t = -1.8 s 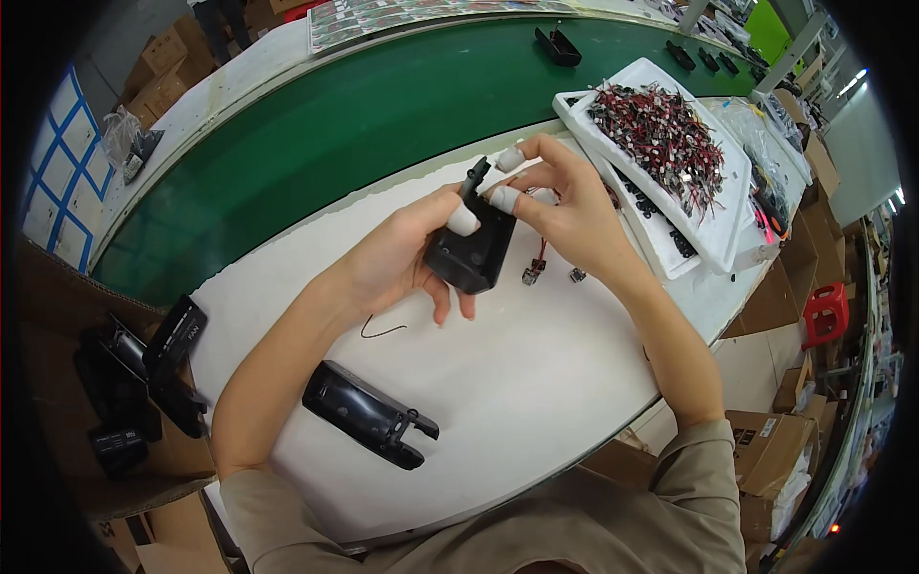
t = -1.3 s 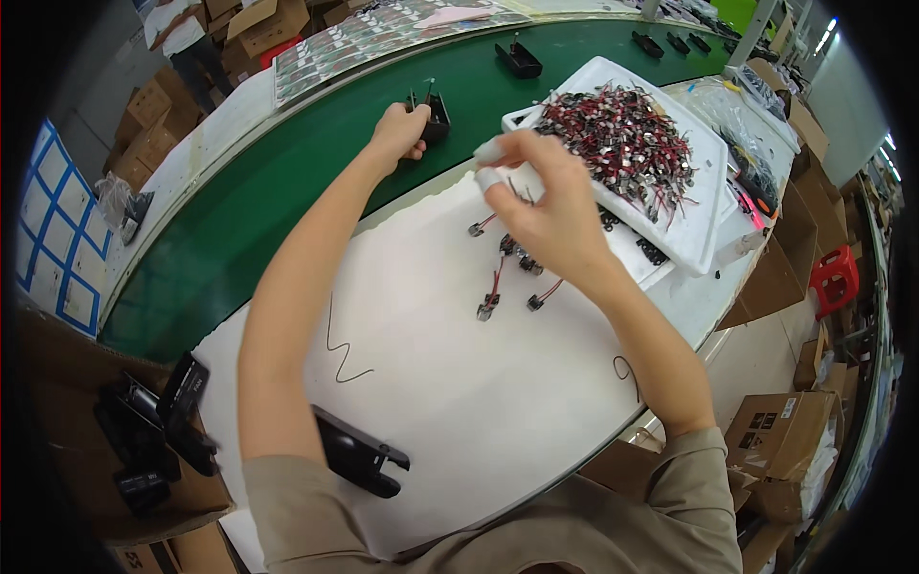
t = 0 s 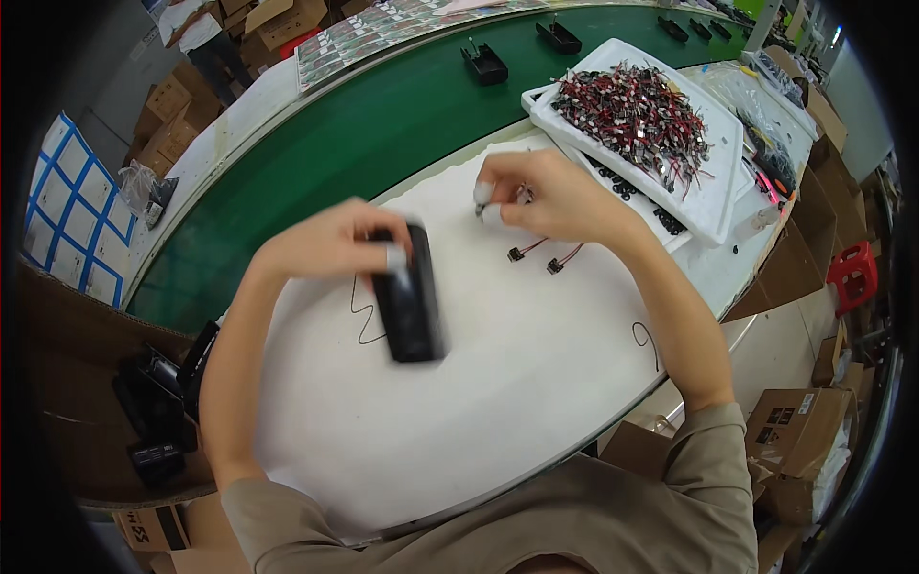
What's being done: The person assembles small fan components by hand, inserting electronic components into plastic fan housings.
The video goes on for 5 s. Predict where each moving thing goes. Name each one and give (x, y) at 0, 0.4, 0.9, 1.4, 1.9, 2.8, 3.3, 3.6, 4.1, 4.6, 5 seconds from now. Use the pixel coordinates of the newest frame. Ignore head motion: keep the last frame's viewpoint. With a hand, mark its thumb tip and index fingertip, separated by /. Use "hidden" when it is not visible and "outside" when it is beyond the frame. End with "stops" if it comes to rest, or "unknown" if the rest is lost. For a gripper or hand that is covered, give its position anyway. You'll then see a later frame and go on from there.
black plastic fan housing: (406, 291) (434, 224) (470, 247) (447, 236) (440, 247) (446, 250) (440, 243) (442, 215) (469, 81) (531, 49) (531, 49)
black plastic fan housing: (198, 359) (198, 359) (198, 359) (198, 359) (198, 359) (198, 359) (198, 359) (198, 359) (198, 359) (198, 359) (276, 415)
small wired electronic component: (481, 210) (473, 179) (477, 207) (475, 187) (465, 196) (464, 200) (463, 197) (476, 172) hidden hidden hidden
left hand: (401, 258)/(407, 256) (408, 161)/(434, 162) (453, 195)/(466, 177) (460, 189)/(481, 167) (456, 173)/(487, 182) (459, 177)/(492, 197) (443, 152)/(489, 186) (471, 170)/(493, 165) (464, 67)/(449, 74) (321, 210)/(319, 184) (248, 429)/(215, 376)
right hand: (508, 214)/(500, 200) (490, 186)/(485, 176) (493, 217)/(487, 201) (489, 195)/(497, 166) (482, 208)/(485, 177) (481, 212)/(483, 181) (478, 213)/(480, 172) (503, 174)/(501, 131) (518, 162)/(509, 146) (519, 189)/(501, 178) (509, 223)/(488, 208)

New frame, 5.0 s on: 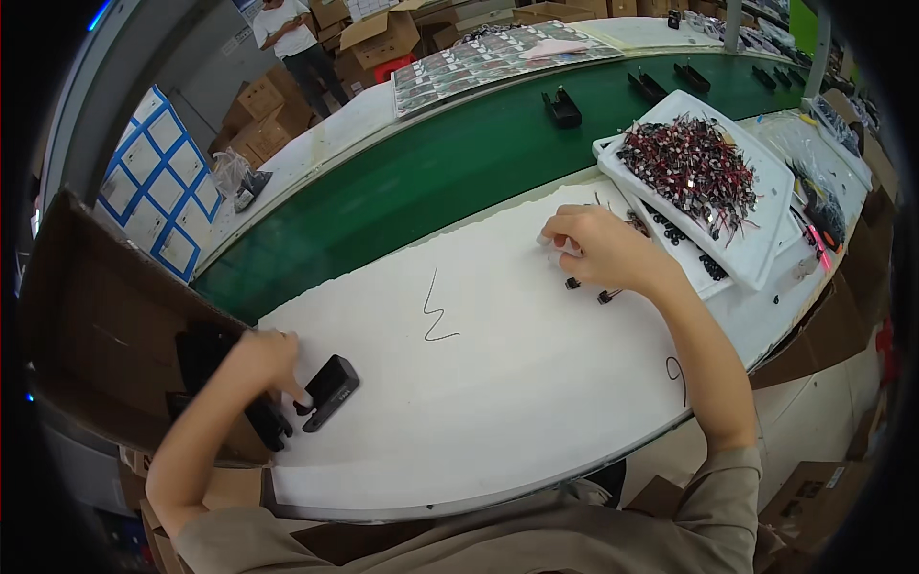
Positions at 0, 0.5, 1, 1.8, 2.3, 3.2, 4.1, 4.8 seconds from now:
black plastic fan housing: (329, 392) (341, 401) (512, 232) (549, 202) (553, 224) (552, 230) (536, 187) (602, 98)
small wired electronic component: (573, 283) (573, 283) (569, 277) (571, 172) (568, 182) (569, 190) hidden hidden
left hand: (298, 400)/(278, 349) (351, 429)/(314, 373) (513, 265)/(488, 217) (529, 136)/(568, 155) (551, 171)/(584, 189) (558, 176)/(587, 200) (545, 150)/(567, 168) (517, 131)/(485, 129)
right hand: (568, 254)/(551, 239) (591, 249)/(572, 240) (587, 277)/(569, 268) (593, 183)/(583, 153) (587, 191)/(601, 153) (583, 203)/(596, 166) (602, 160)/(624, 128) (561, 207)/(563, 190)

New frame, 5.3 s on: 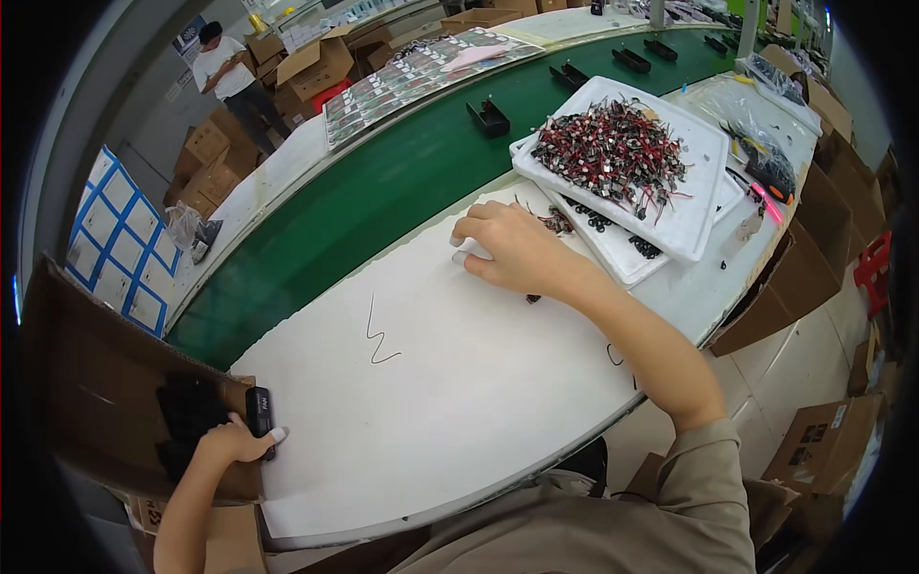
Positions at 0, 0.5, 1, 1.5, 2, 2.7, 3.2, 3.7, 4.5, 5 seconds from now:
black plastic fan housing: (260, 416) (258, 409) (267, 400) (427, 393) (374, 313) (425, 224) (445, 240) (452, 246) stops
black plastic fan housing: hidden hidden (232, 389) (446, 319) (459, 315) stops
small wired electronic component: (481, 238) (481, 238) (481, 238) (481, 238) (487, 243) (488, 197) (462, 206) (458, 212) (449, 212) (450, 215)
left hand: (285, 432)/(228, 414) (264, 417)/(210, 381) (289, 421)/(254, 398) (431, 420)/(432, 354) (380, 356)/(385, 267) (405, 187)/(449, 184) (446, 201)/(481, 203) (456, 207)/(488, 223) stops
right hand: (471, 259)/(466, 243) (471, 268)/(464, 250) (477, 268)/(470, 248) (518, 211)/(502, 203) (515, 244)/(493, 240) (501, 217)/(502, 194) (500, 209)/(489, 198) (493, 215)/(489, 203) (491, 212)/(491, 181) (487, 215)/(486, 188)

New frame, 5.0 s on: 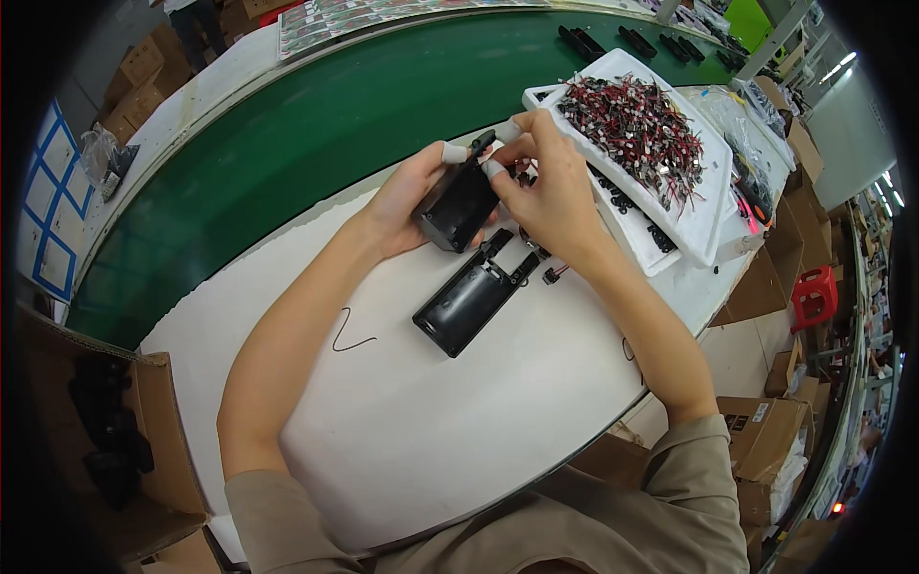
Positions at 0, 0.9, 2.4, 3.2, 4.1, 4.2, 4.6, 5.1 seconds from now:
right hand: (500, 166)/(511, 133) (503, 169)/(507, 132) (499, 171)/(519, 118) (498, 170)/(511, 113) (507, 180)/(486, 111) (507, 181)/(491, 110) (512, 164)/(525, 106) (498, 167)/(521, 93)

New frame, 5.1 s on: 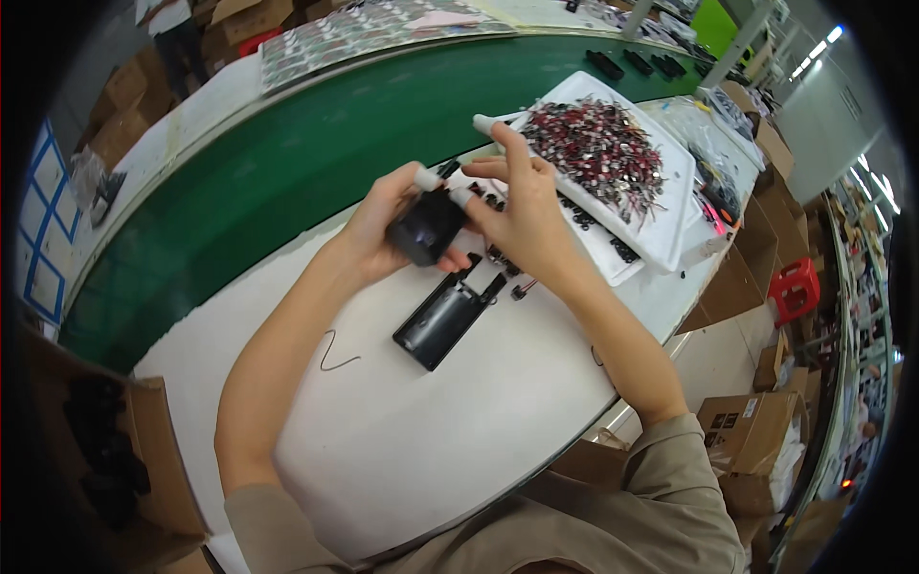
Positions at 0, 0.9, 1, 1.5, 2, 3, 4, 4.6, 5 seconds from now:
black plastic fan housing: (428, 224) (439, 92) (440, 91) (525, 78) stops
black plastic fan housing: hidden hidden hidden hidden hidden (192, 400) (427, 367) (433, 225) (439, 232)
black plastic fan housing: hidden hidden hidden hidden hidden (217, 424) (357, 423) (354, 415) (354, 415)
small wired electronic component: hidden hidden hidden hidden hidden hidden (490, 226) (506, 170) (469, 200)
left hand: (420, 160)/(462, 196) (421, 72)/(406, 91) (420, 73)/(403, 92) (222, 336)/(194, 321) (128, 396)/(92, 393) (239, 432)/(217, 400) (463, 344)/(431, 253) (439, 263)/(420, 177) (420, 273)/(413, 209)
right hand: (468, 196)/(487, 125) (486, 184)/(502, 124) (481, 188)/(493, 128) (456, 232)/(453, 216) (476, 229)/(465, 216) (481, 229)/(465, 217) (506, 227)/(492, 211) (511, 163)/(510, 158) (480, 202)/(472, 187)

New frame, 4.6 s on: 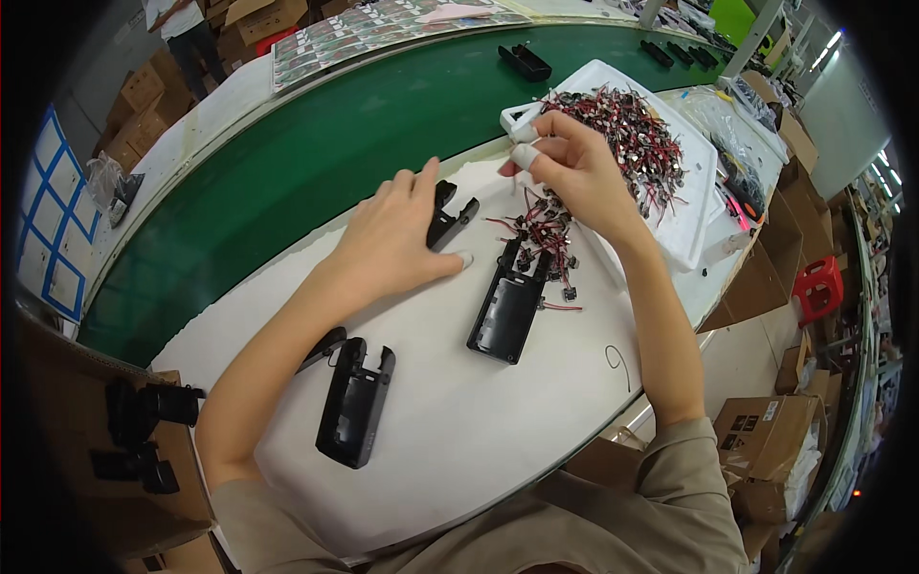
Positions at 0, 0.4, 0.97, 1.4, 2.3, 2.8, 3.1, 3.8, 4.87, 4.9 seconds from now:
black plastic fan housing: (510, 306) (510, 306) (510, 306) (510, 306) (510, 306) (510, 306) (510, 306) (510, 306) (466, 232) (457, 227)
black plastic fan housing: (442, 220) (437, 227) (433, 233) (444, 233) (444, 236) (440, 237) (438, 234) (415, 87) (480, 71) (480, 71)
small wired electronic component: (514, 162) (476, 194) (465, 214) (471, 204) (467, 202) (462, 205) (459, 201) hidden hidden hidden
left hand: (449, 259)/(428, 172) (428, 269)/(420, 205) (429, 271)/(420, 212) (434, 274)/(426, 213) (440, 279)/(428, 212) (435, 272)/(423, 204) (433, 271)/(425, 206) (416, 100)/(386, 83) (441, 285)/(415, 232) (439, 275)/(412, 227)
right hand: (518, 154)/(518, 149) (487, 196)/(480, 181) (488, 216)/(477, 197) (485, 217)/(482, 200) (465, 220)/(482, 214) (463, 222)/(478, 215) (460, 216)/(476, 210) (487, 187)/(490, 169) (517, 190)/(498, 175) (517, 185)/(499, 171)

